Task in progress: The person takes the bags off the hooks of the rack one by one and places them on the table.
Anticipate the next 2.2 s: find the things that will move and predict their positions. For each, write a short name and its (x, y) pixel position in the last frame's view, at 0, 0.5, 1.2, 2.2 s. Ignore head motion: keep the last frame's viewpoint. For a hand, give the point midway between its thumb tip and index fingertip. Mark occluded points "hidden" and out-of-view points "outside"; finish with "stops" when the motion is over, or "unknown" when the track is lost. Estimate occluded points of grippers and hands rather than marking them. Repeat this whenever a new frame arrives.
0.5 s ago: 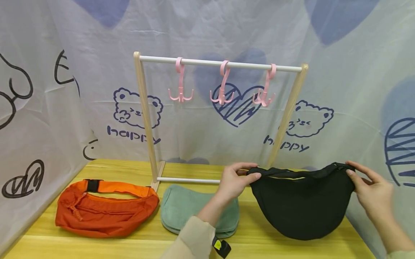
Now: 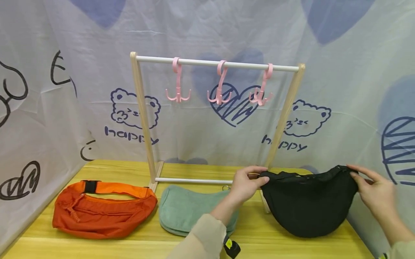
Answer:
black crescent bag: (310, 202) (310, 207) (305, 218) (305, 222)
left hand: (264, 172) (269, 173) (261, 181) (259, 184)
right hand: (342, 166) (338, 173) (325, 187) (326, 190)

